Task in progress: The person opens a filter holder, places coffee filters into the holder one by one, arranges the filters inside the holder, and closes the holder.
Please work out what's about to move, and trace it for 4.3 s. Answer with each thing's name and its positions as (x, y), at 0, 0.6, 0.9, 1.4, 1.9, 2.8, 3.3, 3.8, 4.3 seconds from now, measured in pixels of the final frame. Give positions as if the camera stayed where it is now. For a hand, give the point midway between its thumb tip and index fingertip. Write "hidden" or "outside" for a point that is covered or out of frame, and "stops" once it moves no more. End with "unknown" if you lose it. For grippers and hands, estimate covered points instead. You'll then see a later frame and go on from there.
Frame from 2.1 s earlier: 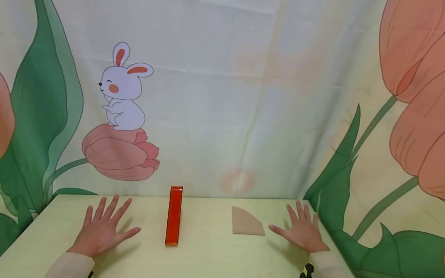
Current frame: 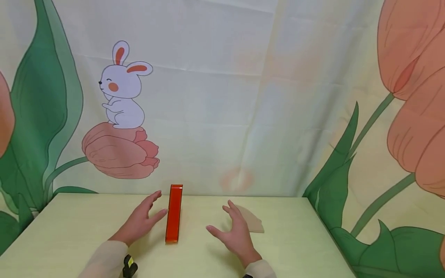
orange filter holder with hinged lid: (174, 215) (174, 215) (174, 215) (174, 215) (174, 215) (178, 214) (183, 218) (189, 229) (192, 239)
left hand: (167, 193) (175, 186) (177, 185) (180, 186) (182, 189) (183, 188) (184, 194) (185, 211) (186, 224)
right hand: (212, 208) (187, 208) (180, 207) (175, 207) (172, 207) (173, 210) (181, 215) (191, 223) (195, 231)

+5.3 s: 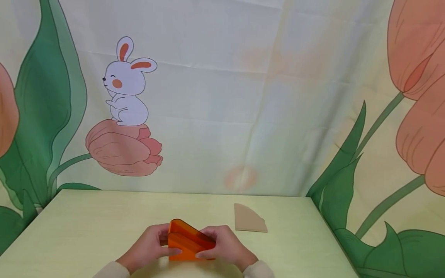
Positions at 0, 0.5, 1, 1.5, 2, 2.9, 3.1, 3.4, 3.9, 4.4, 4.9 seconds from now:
orange filter holder with hinged lid: (188, 242) (184, 243) (182, 241) (180, 240) (181, 250) (182, 246) (181, 244) stops
left hand: (184, 229) (181, 229) (178, 227) (178, 227) (177, 229) (177, 229) (176, 228) (174, 227) stops
right hand: (193, 234) (189, 234) (187, 234) (176, 221) (164, 218) (197, 207) (205, 206) (214, 206) (222, 209) (226, 213) (229, 206)

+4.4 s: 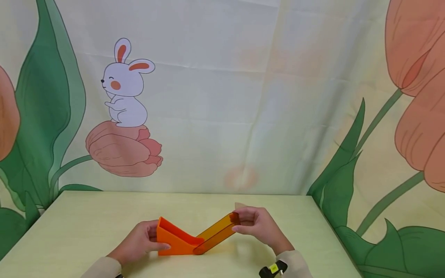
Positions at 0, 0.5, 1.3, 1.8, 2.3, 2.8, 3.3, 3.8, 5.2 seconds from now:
brown paper coffee filter: (238, 205) (238, 205) (238, 205) (240, 214) (238, 213) stops
right hand: (226, 212) (229, 205) (241, 204) (244, 208) (243, 208) (242, 206) (241, 206) (241, 204) (239, 203)

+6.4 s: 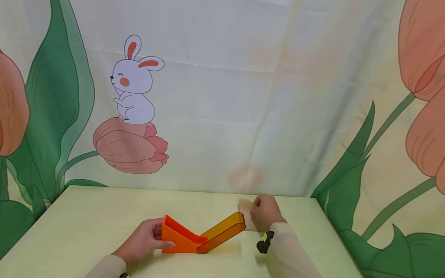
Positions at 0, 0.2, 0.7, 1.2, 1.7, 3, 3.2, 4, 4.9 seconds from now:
brown paper coffee filter: (248, 212) (249, 211) (253, 211) (250, 206) (241, 202) (198, 219) (193, 223) (184, 228) (180, 230)
right hand: (245, 202) (246, 198) (245, 197) (244, 194) (236, 191) (199, 205) (195, 209) (186, 216) (183, 222)

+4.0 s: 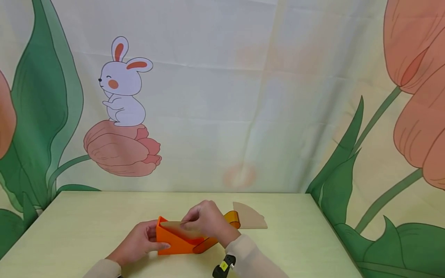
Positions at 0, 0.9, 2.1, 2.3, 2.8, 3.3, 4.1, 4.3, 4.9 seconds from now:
right hand: (180, 216) (178, 223) (177, 220) (178, 221) (181, 220) (188, 212) (224, 191) (231, 193) (238, 202)

